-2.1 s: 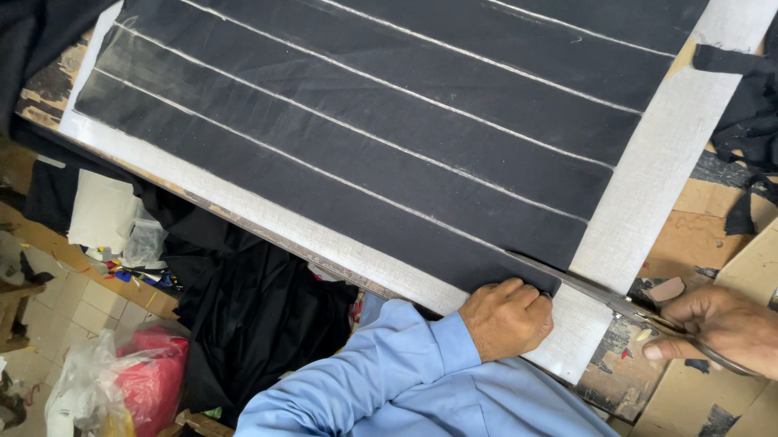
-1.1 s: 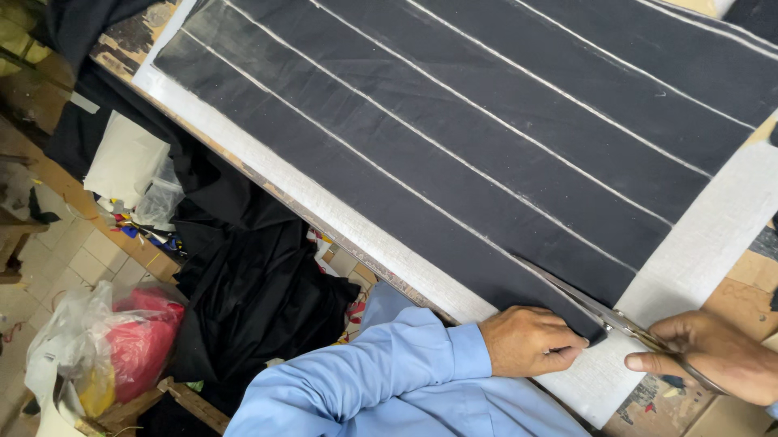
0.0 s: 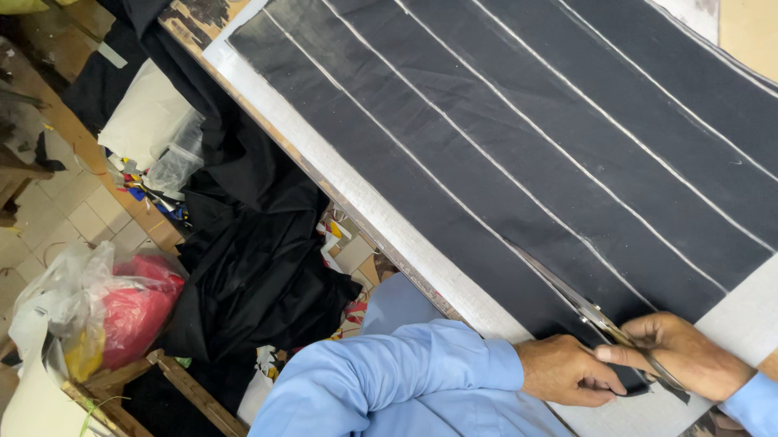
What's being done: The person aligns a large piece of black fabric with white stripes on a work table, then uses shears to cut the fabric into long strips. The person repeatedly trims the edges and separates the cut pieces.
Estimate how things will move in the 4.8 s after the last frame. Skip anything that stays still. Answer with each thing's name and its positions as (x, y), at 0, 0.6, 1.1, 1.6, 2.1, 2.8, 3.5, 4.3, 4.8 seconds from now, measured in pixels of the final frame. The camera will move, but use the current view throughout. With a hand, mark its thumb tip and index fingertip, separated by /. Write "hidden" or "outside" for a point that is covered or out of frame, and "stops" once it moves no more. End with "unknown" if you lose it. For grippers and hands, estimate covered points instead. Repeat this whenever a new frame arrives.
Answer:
large metal tailor's shears: (590, 313) (547, 263) (534, 249) (514, 233) (481, 204) (451, 169) (424, 152) (387, 122) (363, 101)
black fabric with white chalk stripes: (523, 140) (522, 127) (500, 110) (484, 100) (474, 94) (475, 91) (430, 64) (413, 48) (411, 41)
left hand: (606, 403)/(620, 394) (609, 395)/(618, 389) (447, 273)/(473, 255) (417, 223)/(424, 208) (417, 221)/(421, 211) (416, 224)/(421, 217) (329, 148)/(334, 141) (330, 144)/(331, 133) (330, 139)/(331, 132)
right hand: (593, 349)/(626, 361) (552, 299)/(578, 312) (537, 289)/(572, 297) (515, 272)/(549, 279) (480, 235)/(506, 248) (451, 197)/(483, 207) (424, 185)/(451, 190) (386, 144)/(411, 157) (359, 123)/(387, 135)

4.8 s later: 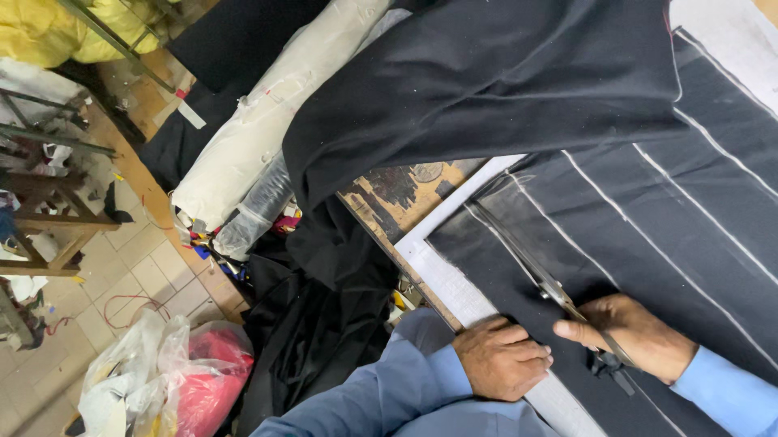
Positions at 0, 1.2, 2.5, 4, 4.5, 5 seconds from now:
large metal tailor's shears: (553, 290) (619, 289) outside outside outside outside
black fabric with white chalk stripes: (663, 273) (698, 283) stops
long black fabric strip: hidden (570, 340) (582, 365) (571, 388) outside outside
left hand: (546, 374)/(546, 362) (447, 230)/(440, 221) outside (524, 323)/(507, 301) outside outside
right hand: (555, 326)/(588, 344) (615, 343)/(629, 350) outside outside outside outside

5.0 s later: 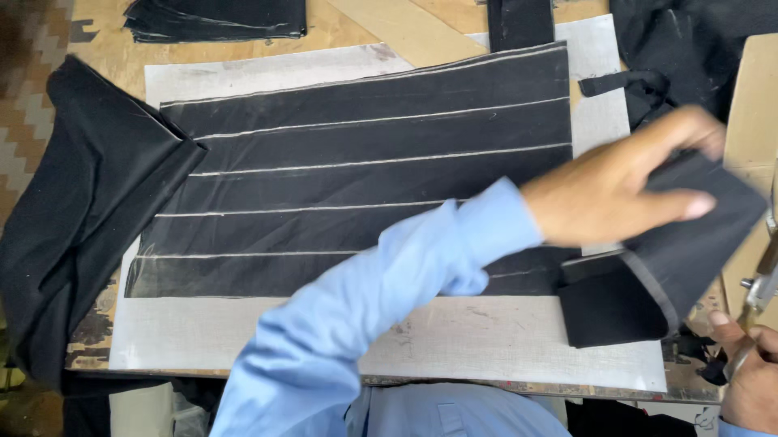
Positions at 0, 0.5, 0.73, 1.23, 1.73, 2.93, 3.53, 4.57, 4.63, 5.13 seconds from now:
large metal tailor's shears: (760, 291) (613, 242) hidden hidden hidden hidden hidden (548, 172) stops
black fabric with white chalk stripes: (371, 176) (371, 176) (371, 176) (393, 179) (406, 171) (403, 170) (396, 172) (386, 193) (383, 199) (357, 209)
long black fabric strip: (669, 249) (557, 96) stops
left hand: (693, 204)/(700, 144) (293, 176)/(254, 174) (168, 283)/(141, 302) (166, 266)/(130, 276) (163, 266)/(136, 271) (173, 273)/(166, 277) (165, 273)/(169, 272) (134, 296)/(108, 299) (135, 304)/(111, 305) (159, 312)/(118, 312)
right hand: (704, 323)/(704, 337) (622, 297)/(643, 309) (566, 249)/(585, 254) (564, 249)/(585, 251) (586, 238)/(609, 241) (601, 259)/(610, 237) (602, 255)/(610, 240) (590, 258)/(577, 276) (588, 262)/(577, 281) (554, 269)/(583, 258)

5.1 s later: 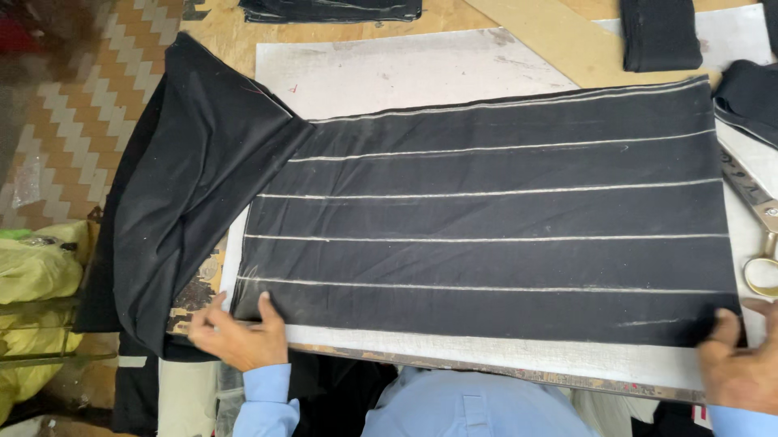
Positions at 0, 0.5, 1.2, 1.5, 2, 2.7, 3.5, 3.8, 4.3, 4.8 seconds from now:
large metal tailor's shears: (760, 212) (760, 212) outside outside outside outside outside (762, 308) (716, 301) (673, 301)
black fabric with white chalk stripes: (486, 218) (490, 225) (490, 225) (490, 225) (510, 226) (523, 232) (514, 224) (510, 228) (513, 228) (499, 226)
left hand: (271, 296)/(238, 292) (310, 152)/(283, 137) (597, 314)/(540, 233) (764, 418)/(750, 348) (744, 367)/(738, 350) (766, 362)/(760, 348) (761, 368)/(755, 352) (757, 368)/(749, 346) (757, 373)/(760, 356) (746, 370)/(748, 359)
right hand: (697, 307)/(734, 299) (560, 279)/(618, 228) outside outside outside outside outside outside (736, 329)/(760, 314) (697, 322)/(733, 309)

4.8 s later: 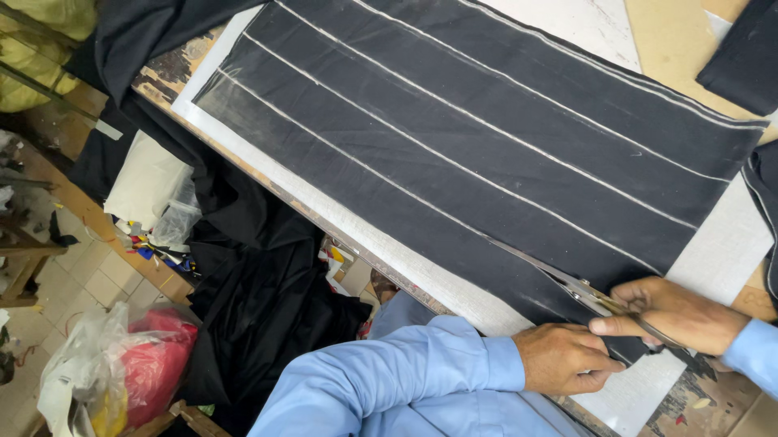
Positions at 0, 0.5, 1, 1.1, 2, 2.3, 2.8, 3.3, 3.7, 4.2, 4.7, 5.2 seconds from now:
large metal tailor's shears: (586, 294) (559, 282) (529, 267) (528, 265) (489, 244) (470, 235) (462, 238) (458, 231) (459, 231) (440, 221) (422, 209) (398, 195)
black fabric with white chalk stripes: (480, 158) (478, 154) (463, 152) (458, 153) (442, 142) (441, 144) (449, 156) (456, 151) (460, 153) (465, 151) (464, 146) (469, 137)
left hand: (605, 380)/(614, 374) (596, 373)/(607, 368) (545, 365)/(569, 357) (456, 302)/(476, 288) (369, 230)/(377, 216) (363, 228)/(366, 211) (350, 224)/(327, 210) (365, 211)/(357, 221) (370, 215)/(353, 229) (377, 221)/(360, 232) (376, 223)/(376, 223) (374, 222)/(377, 221)
right hand: (596, 328)/(633, 334) (562, 311)/(598, 319) (533, 304)/(569, 310) (535, 302)/(568, 307) (494, 279)/(525, 278) (472, 262)/(500, 268) (466, 263)/(492, 270) (461, 256)/(488, 264) (462, 256)/(490, 260) (444, 247)/(470, 254) (422, 233)/(447, 237) (396, 214)/(422, 222)

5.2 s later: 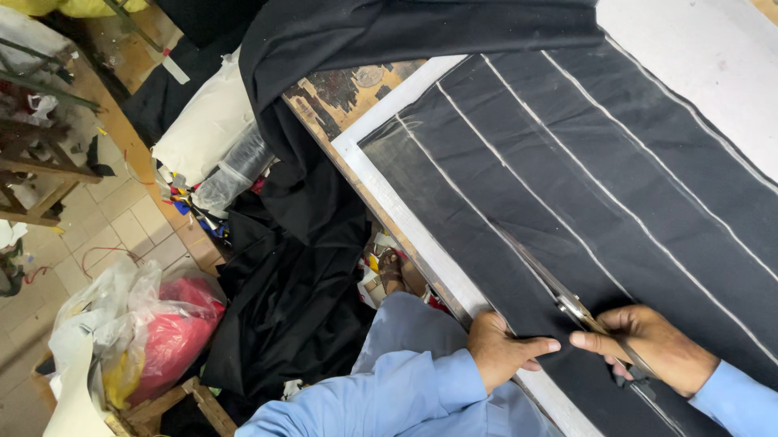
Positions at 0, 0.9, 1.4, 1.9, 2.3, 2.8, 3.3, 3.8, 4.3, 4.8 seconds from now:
large metal tailor's shears: (571, 307) (542, 269) (524, 255) (498, 223) (479, 200) (467, 184) (475, 183) (730, 363) (723, 363) (702, 357)
black fabric with white chalk stripes: (632, 243) (623, 233) (617, 225) (608, 218) (613, 212) stops
long black fabric strip: hidden hidden hidden hidden (489, 268) (489, 271) (492, 277) (520, 291) (535, 307) (537, 304)
left hand: (554, 343)/(547, 335) (471, 250)/(464, 253) (474, 253)/(471, 252) (474, 253)/(473, 248) (477, 257)/(476, 250) (476, 258)/(476, 250) (461, 238)/(453, 227) (368, 122)/(361, 116) (364, 132)/(359, 112) (547, 358)/(577, 366)
right hand: (570, 333)/(595, 349) (542, 293)/(566, 313) (523, 280)/(552, 298) (498, 248)/(522, 265) (483, 224)/(502, 243) (466, 210)/(491, 222) (478, 214)/(510, 227) (656, 346)/(673, 366) (661, 353)/(668, 374) (671, 380)/(672, 400)

